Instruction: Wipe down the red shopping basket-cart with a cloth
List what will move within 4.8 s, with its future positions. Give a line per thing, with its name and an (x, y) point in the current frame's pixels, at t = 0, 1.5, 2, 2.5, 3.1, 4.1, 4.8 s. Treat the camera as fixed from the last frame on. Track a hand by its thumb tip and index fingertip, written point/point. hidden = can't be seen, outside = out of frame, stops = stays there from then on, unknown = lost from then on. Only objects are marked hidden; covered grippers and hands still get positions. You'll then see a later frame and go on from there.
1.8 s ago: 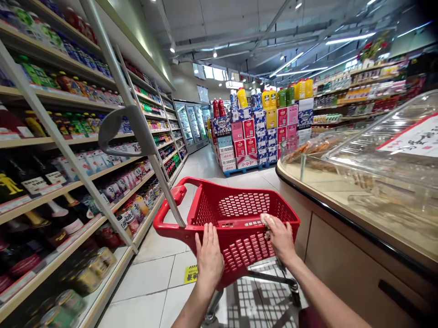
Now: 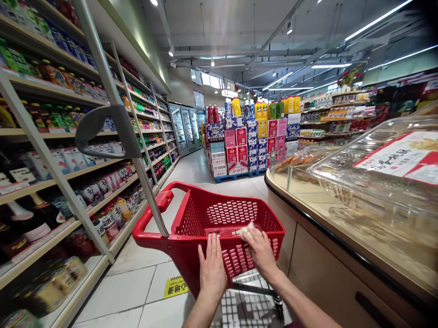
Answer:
red shopping basket-cart: (216, 235) (215, 242) (215, 240) (216, 241) (217, 241) (213, 244) (213, 244)
crumpled off-white cloth: (246, 231) (256, 231) (238, 233) (253, 232) (248, 233) (218, 238) (197, 236)
left hand: (216, 263)/(218, 238) (224, 267)/(221, 240) (225, 268)/(220, 240) (224, 269)/(221, 241) (226, 268)/(221, 241) (188, 267)/(190, 241) (162, 262)/(166, 235)
right hand: (261, 243)/(248, 231) (265, 240)/(253, 229) (255, 242)/(243, 233) (261, 241)/(249, 230) (256, 242)/(245, 231) (230, 250)/(217, 237) (206, 246)/(194, 235)

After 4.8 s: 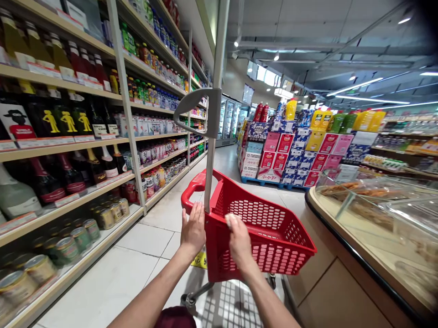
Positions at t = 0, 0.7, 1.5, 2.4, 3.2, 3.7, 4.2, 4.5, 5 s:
red shopping basket-cart: (245, 231) (246, 225) (243, 226) (242, 225) (241, 222) (234, 226) (237, 222) stops
crumpled off-white cloth: (230, 219) (231, 219) (282, 235) (286, 237) (288, 238) (306, 244) (301, 242) (309, 245) (292, 238)
left hand: (199, 227)/(205, 207) (197, 228)/(203, 206) (231, 245)/(237, 225) (232, 245)/(236, 224) (238, 244)/(240, 224) stops
right hand: (237, 231)/(228, 217) (238, 229)/(230, 217) (281, 244)/(271, 230) (292, 251)/(282, 234) (300, 250)/(291, 237) (307, 255)/(299, 239) (307, 255)/(297, 239) (311, 258)/(302, 243) (297, 251)/(290, 238)

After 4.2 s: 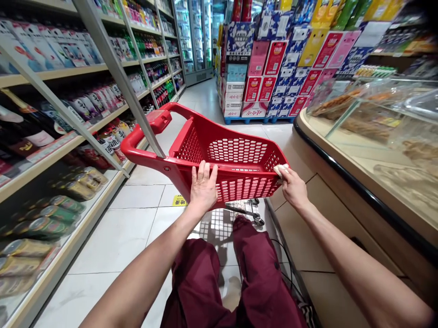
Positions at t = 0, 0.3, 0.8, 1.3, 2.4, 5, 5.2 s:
red shopping basket-cart: (212, 166) (214, 167) (213, 168) (214, 169) (210, 164) hidden (228, 157)
crumpled off-white cloth: (281, 169) (288, 170) (272, 167) (265, 168) (256, 163) hidden (239, 155)
right hand: (285, 179)/(277, 167) (289, 181)/(281, 170) (276, 179)/(270, 168) (275, 178)/(268, 168) (263, 177)/(254, 167) (322, 213)/(315, 198) (319, 213)/(310, 198)

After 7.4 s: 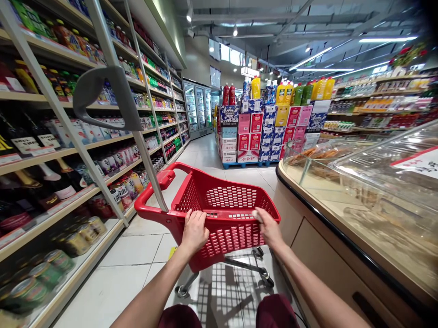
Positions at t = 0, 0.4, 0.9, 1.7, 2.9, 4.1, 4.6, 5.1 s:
crumpled off-white cloth: (256, 214) (251, 219) (269, 213) (255, 213) (249, 213) (258, 212) (240, 213) (242, 214)
left hand: (204, 228)/(209, 216) (206, 230)/(210, 218) (205, 233)/(210, 220) (207, 233)/(211, 219) (205, 236)/(210, 216) (213, 237)/(216, 216) (214, 239)/(217, 217) (202, 238)/(205, 215)
right hand: (265, 224)/(255, 210) (259, 225)/(250, 213) (274, 225)/(268, 211) (258, 220)/(250, 211) (247, 225)/(237, 210) (267, 225)/(259, 211) (251, 228)/(240, 214) (241, 227)/(231, 210)

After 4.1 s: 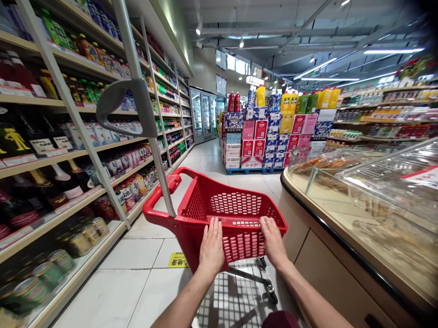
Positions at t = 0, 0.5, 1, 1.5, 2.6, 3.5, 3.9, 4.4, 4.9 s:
red shopping basket-cart: (219, 223) (221, 224) (222, 227) (218, 229) (217, 228) (217, 232) (219, 229) (220, 224) (218, 220)
crumpled off-white cloth: (263, 220) (245, 220) (247, 221) (199, 226) (159, 200) (178, 242) (202, 216) (253, 218) (253, 218)
left hand: (217, 244)/(220, 222) (218, 246)/(221, 223) (206, 245)/(210, 221) (161, 237)/(160, 214) (156, 241)/(162, 217) (156, 241)/(161, 216) (180, 238)/(186, 217) (201, 238)/(205, 218) (212, 239)/(216, 218)
right hand: (273, 235)/(264, 219) (256, 236)/(245, 221) (246, 234)/(236, 217) (209, 232)/(199, 216) (170, 210)/(154, 204) (185, 253)/(174, 245) (213, 227)/(203, 215) (247, 229)/(237, 214) (269, 232)/(260, 217)

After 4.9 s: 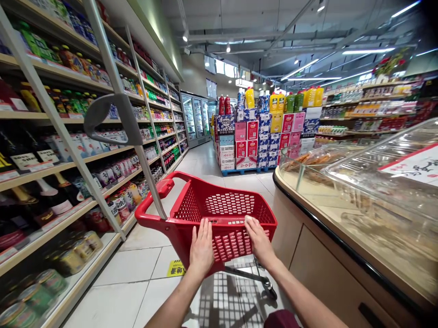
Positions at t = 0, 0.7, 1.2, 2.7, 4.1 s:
crumpled off-white cloth: (248, 220) (241, 222) (267, 221) (228, 222) (265, 217)
left hand: (207, 245)/(211, 222) (208, 245)/(211, 224) (208, 247)/(212, 225) (183, 248)/(184, 224) (203, 241)/(207, 220)
right hand: (264, 232)/(254, 218) (258, 236)/(248, 222) (262, 233)/(255, 217) (228, 235)/(218, 217) (270, 232)/(264, 216)

